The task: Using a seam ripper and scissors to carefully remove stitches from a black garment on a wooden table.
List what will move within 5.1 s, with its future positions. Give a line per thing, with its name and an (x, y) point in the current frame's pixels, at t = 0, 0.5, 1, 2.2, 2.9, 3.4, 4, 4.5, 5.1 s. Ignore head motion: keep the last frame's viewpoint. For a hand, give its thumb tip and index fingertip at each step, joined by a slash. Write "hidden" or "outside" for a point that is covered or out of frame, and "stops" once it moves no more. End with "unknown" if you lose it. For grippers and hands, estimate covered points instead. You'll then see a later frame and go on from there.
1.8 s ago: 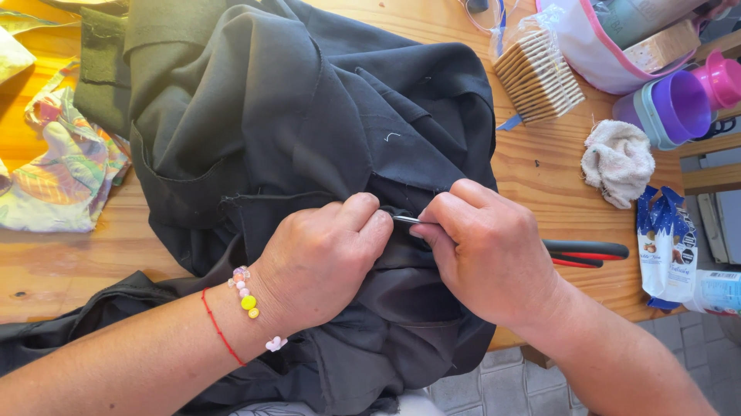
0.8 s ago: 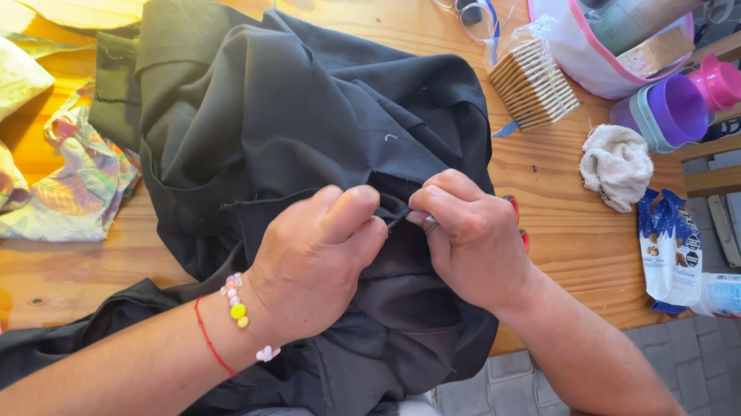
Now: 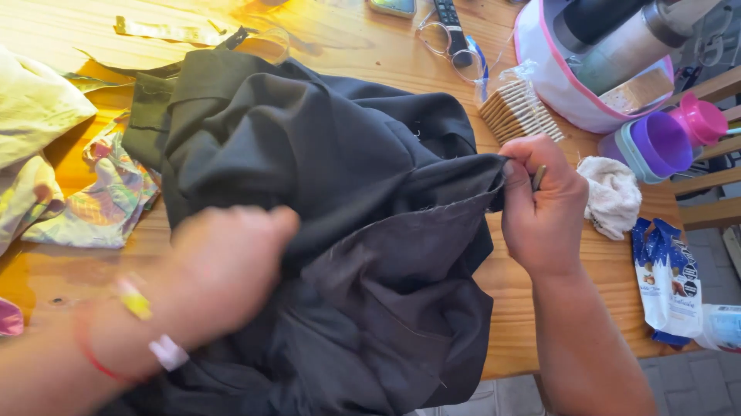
black garment: (330, 231) (305, 234) (302, 201) (322, 208) (329, 216) (310, 189) (292, 204) (303, 186) (315, 181)
scissors with black and red handles: (540, 179) (489, 241) (484, 250) (488, 249) (493, 264) (470, 261) (443, 256) (438, 248) (450, 236)
left hand: (256, 251)/(274, 249) (319, 84)/(385, 11) (414, 241)/(414, 238) (318, 229)/(291, 111) (310, 59)/(312, 90) (466, 300)/(465, 294) (359, 262)/(377, 261) (392, 236)/(396, 243) (397, 234)/(390, 245)
right hand: (510, 155)/(501, 165) (454, 229)/(446, 231) (435, 237)/(442, 238) (454, 233)/(456, 233) (455, 257)/(447, 259) (437, 276)/(426, 263) (400, 248)/(410, 254) (408, 241)/(407, 242) (412, 235)/(411, 239)

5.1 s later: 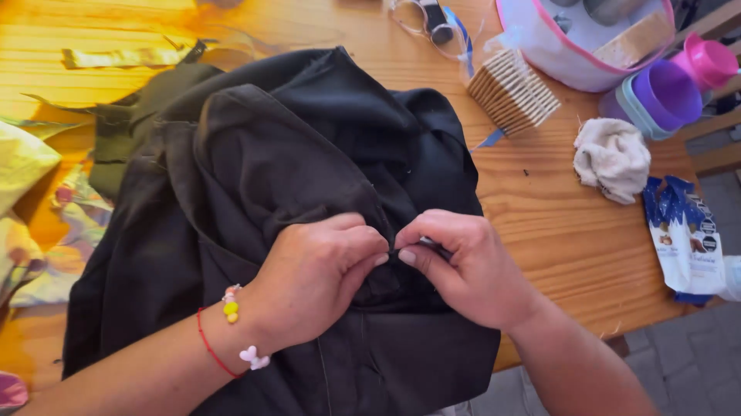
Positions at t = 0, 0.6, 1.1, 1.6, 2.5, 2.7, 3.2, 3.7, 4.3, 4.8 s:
scissors with black and red handles: (440, 246) (503, 250) (493, 270) (491, 271) (430, 260) (446, 253) (440, 263) (511, 246) (506, 263) (499, 267)
left hand: (382, 253)/(377, 265) (377, 250)/(369, 263) (373, 258)/(367, 274) (378, 264)/(368, 276) (354, 258)/(363, 279) (352, 257)/(365, 274) (369, 250)/(380, 262) (385, 248)/(383, 257) (385, 255)/(382, 262) (385, 259)/(380, 264)
right hand: (399, 250)/(398, 255) (430, 240)/(444, 170) (410, 262)/(415, 268) (411, 256)/(419, 267) (413, 251)/(402, 259) (432, 241)/(418, 250) (427, 248)/(409, 250) (439, 236)/(444, 167) (425, 248)/(426, 259) (419, 251)/(426, 261)

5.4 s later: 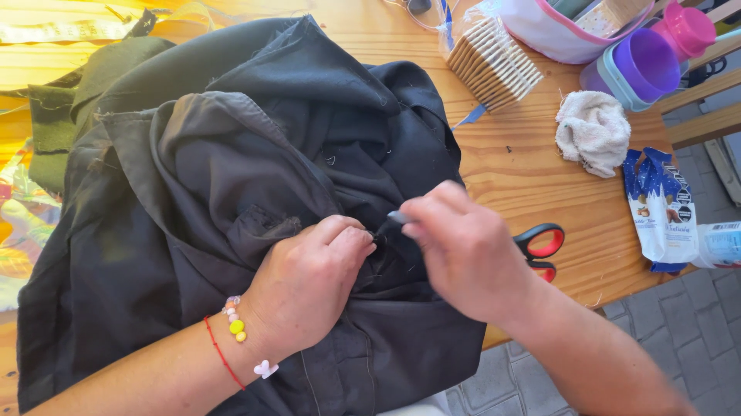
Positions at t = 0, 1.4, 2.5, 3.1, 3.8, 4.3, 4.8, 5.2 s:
scissors with black and red handles: (486, 237) (494, 241) (487, 253) (490, 253) (480, 240) stops
left hand: (366, 247)/(361, 250) (361, 233)/(367, 237) (350, 250)/(368, 243) (347, 249)/(364, 253) (357, 237)/(361, 240) stops
right hand: (414, 222)/(404, 218) (432, 230)/(398, 186) (406, 234)/(410, 244) (404, 238)/(417, 250) (404, 230)/(402, 236) (397, 228)/(393, 229) (396, 228)/(392, 229) (406, 230)/(390, 226)

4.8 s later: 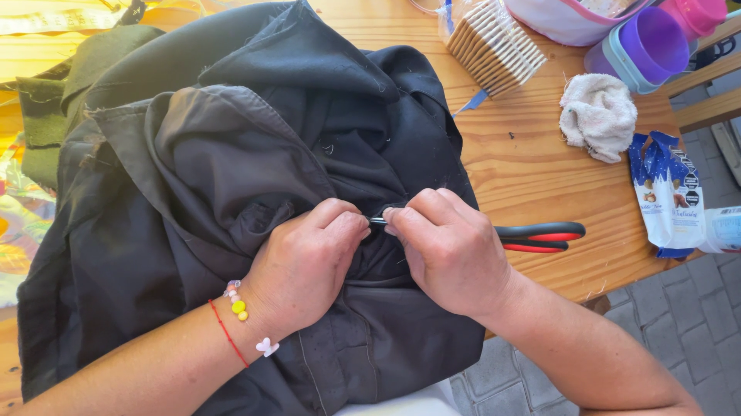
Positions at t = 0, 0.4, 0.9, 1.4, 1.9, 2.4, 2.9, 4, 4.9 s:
scissors with black and red handles: (480, 232) (481, 234) (471, 220) (468, 222) (501, 225) (485, 233) (485, 234) (474, 235) (466, 236)
left hand: (353, 231)/(360, 233) (352, 232)/(363, 236) (344, 227)/(349, 243) (360, 223)/(372, 233) (359, 224)/(372, 224) (361, 226)/(372, 226) (358, 229)/(371, 229) (356, 232)/(369, 241) (360, 231)/(345, 256)
right hand: (396, 218)/(391, 219) (406, 220)/(390, 215) (425, 209)/(403, 217) (419, 209)/(400, 218) (438, 214)/(401, 206) (408, 220)/(413, 229) (403, 220)/(411, 226) (386, 227)/(381, 204) (397, 230)/(387, 241)

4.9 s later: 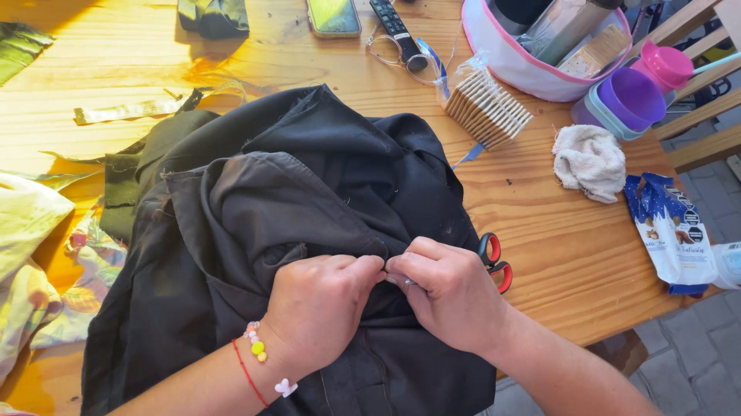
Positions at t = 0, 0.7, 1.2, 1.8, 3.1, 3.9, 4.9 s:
black garment: (289, 243) (284, 246) (282, 245) (276, 243) stops
scissors with black and red handles: (463, 272) (460, 259) (489, 274) (492, 219) (457, 323) (425, 325) (428, 330)
left hand: (370, 270)/(358, 292) (374, 267)/(382, 271) (370, 267)/(371, 269) (358, 254)/(357, 265) (343, 247)/(360, 248) (340, 257)/(356, 256) (350, 257)/(356, 268)
right hand: (403, 268)/(394, 278) (403, 258)/(390, 263) (446, 279)/(405, 224) (514, 171)/(491, 179) (480, 405)/(449, 399) (463, 384)/(451, 394) (464, 390)/(459, 396)

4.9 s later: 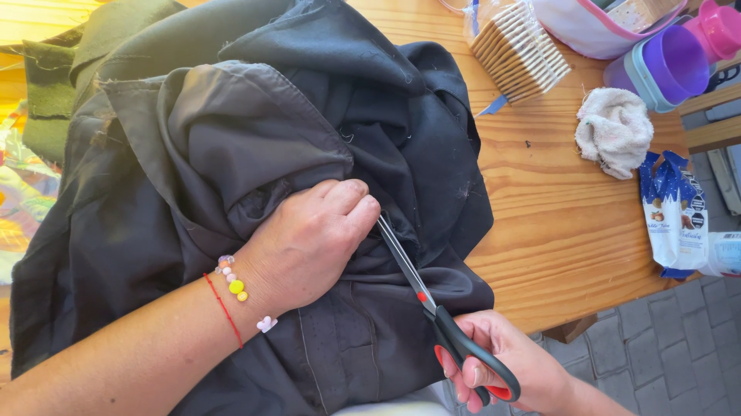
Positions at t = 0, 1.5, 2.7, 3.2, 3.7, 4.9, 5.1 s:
scissors with black and red handles: (426, 303) (410, 131) (452, 294) (447, 294) (445, 291) (429, 135) (432, 134)
left hand: (347, 217)/(353, 230) (366, 201)/(368, 211) (337, 213)/(365, 218) (330, 228)/(360, 225) (330, 228)/(357, 227) (362, 206)/(366, 216) (357, 205)/(366, 219)
right hand: (463, 374)/(450, 372) (382, 210)/(390, 190) (510, 363)/(485, 368) (503, 360)/(481, 366) (501, 356)/(481, 364) (386, 217)/(406, 193) (391, 209)/(402, 195)

